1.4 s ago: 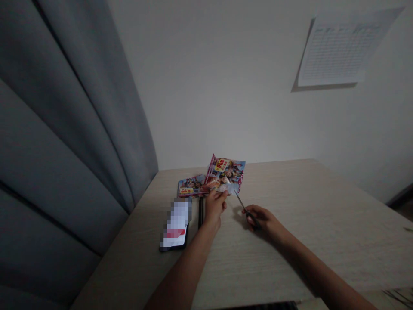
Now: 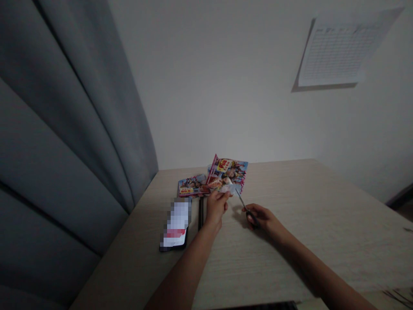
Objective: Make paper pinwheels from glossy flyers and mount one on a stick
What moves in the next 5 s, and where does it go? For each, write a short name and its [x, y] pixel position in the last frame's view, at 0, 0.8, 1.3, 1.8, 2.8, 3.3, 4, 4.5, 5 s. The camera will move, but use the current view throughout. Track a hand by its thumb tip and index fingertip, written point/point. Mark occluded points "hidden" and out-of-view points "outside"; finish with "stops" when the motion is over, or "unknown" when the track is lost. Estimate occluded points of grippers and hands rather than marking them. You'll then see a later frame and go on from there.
colorful glossy flyer square: [228, 175] [231, 177] [231, 177] [233, 177] [235, 178] stops
left hand: [233, 191]/[226, 197] [234, 192]/[228, 197] [235, 192]/[229, 197] [236, 193]/[231, 196] [237, 195]/[232, 196] stops

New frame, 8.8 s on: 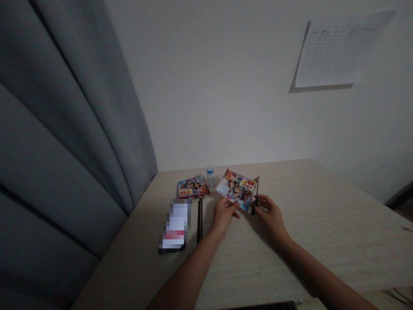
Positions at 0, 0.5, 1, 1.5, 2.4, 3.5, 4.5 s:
colorful glossy flyer square: [238, 189] [228, 182] [225, 180] stops
black-handled scissors: [256, 200] [251, 201] [249, 206] [248, 208] [245, 211] stops
left hand: [242, 202]/[239, 201] [233, 195]/[229, 197] [231, 194]/[227, 196] [229, 192]/[225, 195] stops
right hand: [252, 205]/[255, 197] [251, 207]/[248, 205] [248, 211]/[246, 211] [248, 213]/[246, 214] [247, 220]/[244, 219] stops

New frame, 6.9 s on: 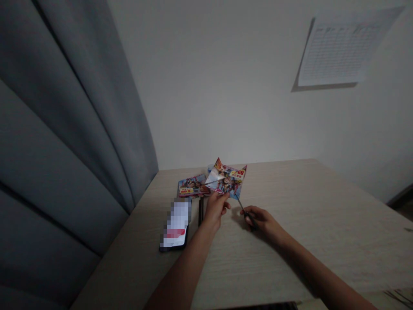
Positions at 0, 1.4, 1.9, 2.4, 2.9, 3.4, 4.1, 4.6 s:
colorful glossy flyer square: [226, 179] [228, 182] [230, 183] [231, 183] stops
left hand: [232, 194]/[226, 195] [234, 195]/[227, 197] [235, 196]/[228, 198] [234, 196]/[228, 198] [237, 197]/[231, 199] stops

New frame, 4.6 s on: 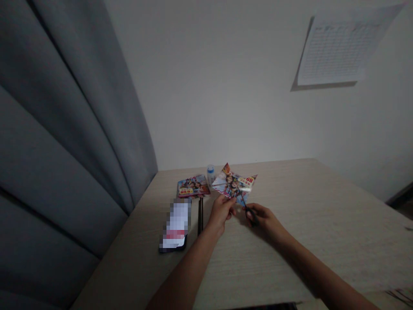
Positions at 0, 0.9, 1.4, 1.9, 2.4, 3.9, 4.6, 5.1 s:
colorful glossy flyer square: [234, 184] [234, 186] [236, 191] [238, 195] [236, 198] [236, 209] stops
black-handled scissors: [246, 207] [248, 209] [251, 212] [254, 215] [263, 215] [255, 185] stops
left hand: [239, 198]/[234, 199] [238, 198]/[234, 198] [229, 195]/[223, 197] [236, 205]/[238, 195] [236, 209]/[239, 199] [237, 216]/[235, 202] [213, 182]/[206, 176] [219, 178]/[215, 174]

